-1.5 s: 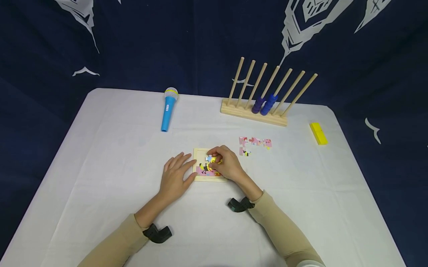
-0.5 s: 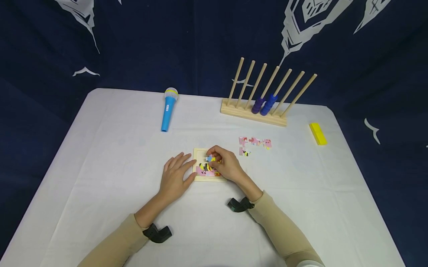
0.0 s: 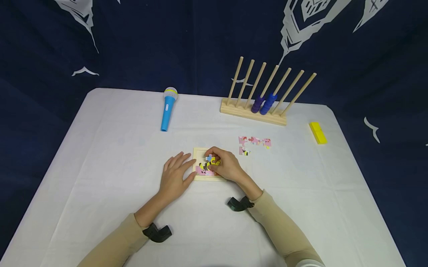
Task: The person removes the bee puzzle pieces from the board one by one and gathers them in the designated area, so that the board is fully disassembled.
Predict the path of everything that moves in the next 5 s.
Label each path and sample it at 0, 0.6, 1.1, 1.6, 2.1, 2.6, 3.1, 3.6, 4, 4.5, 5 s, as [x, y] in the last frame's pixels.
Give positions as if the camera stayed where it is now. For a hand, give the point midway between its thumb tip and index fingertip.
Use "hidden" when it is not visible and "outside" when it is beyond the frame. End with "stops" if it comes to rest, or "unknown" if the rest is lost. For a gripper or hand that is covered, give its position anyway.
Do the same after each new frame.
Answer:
puzzle piece with blue bee wing: [211, 161] [211, 161] [209, 161] [209, 161] [210, 161] [212, 157] [259, 143] [255, 150] stops
right hand: [212, 162] [212, 159] [210, 160] [210, 160] [210, 160] [213, 156] [262, 141] [261, 149] [261, 150] [258, 148] [229, 156]

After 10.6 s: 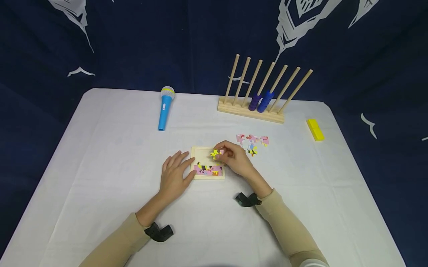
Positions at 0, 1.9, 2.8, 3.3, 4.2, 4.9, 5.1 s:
puzzle piece with yellow bee face: [217, 154] [263, 149] stops
right hand: [221, 153] [272, 144] [211, 158] [202, 166] stops

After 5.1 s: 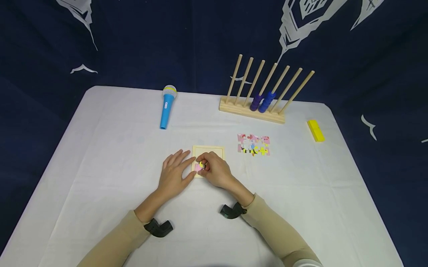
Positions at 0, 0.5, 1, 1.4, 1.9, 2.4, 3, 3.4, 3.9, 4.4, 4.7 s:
pink corner puzzle piece with bee tail: [200, 166] [200, 166] [205, 160] [235, 146] [246, 156] [244, 158] stops
right hand: [203, 167] [204, 167] [209, 157] [240, 143] [252, 154] [250, 158] [253, 152] [227, 159] [212, 166] stops

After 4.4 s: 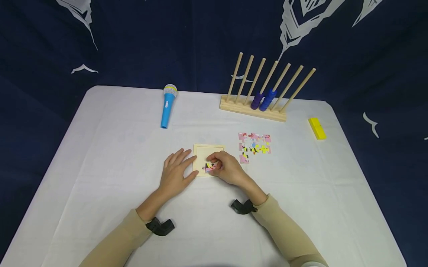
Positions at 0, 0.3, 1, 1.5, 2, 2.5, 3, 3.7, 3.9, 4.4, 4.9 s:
pink puzzle piece with bee legs: [209, 168] [209, 167] [209, 167] [209, 168] [209, 167] [209, 168] [209, 168] [256, 152] [258, 152] [255, 157] [255, 158]
right hand: [213, 167] [213, 167] [213, 167] [213, 168] [214, 169] [214, 169] [214, 165] [263, 151] [267, 153] [262, 157] [264, 158]

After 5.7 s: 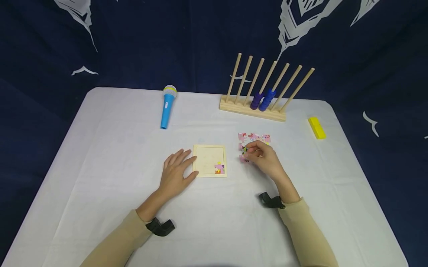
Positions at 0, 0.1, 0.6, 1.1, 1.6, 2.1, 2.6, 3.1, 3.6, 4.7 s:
pink corner puzzle piece with orange butterfly: [219, 169] [219, 169] [219, 168] [220, 168] [220, 168] [219, 167] [219, 167] [219, 167] [220, 165] [272, 157]
right hand: [250, 151] [243, 153] [223, 164] [221, 166] [222, 166] [222, 167] [222, 168] [222, 168] [223, 161] [277, 151]

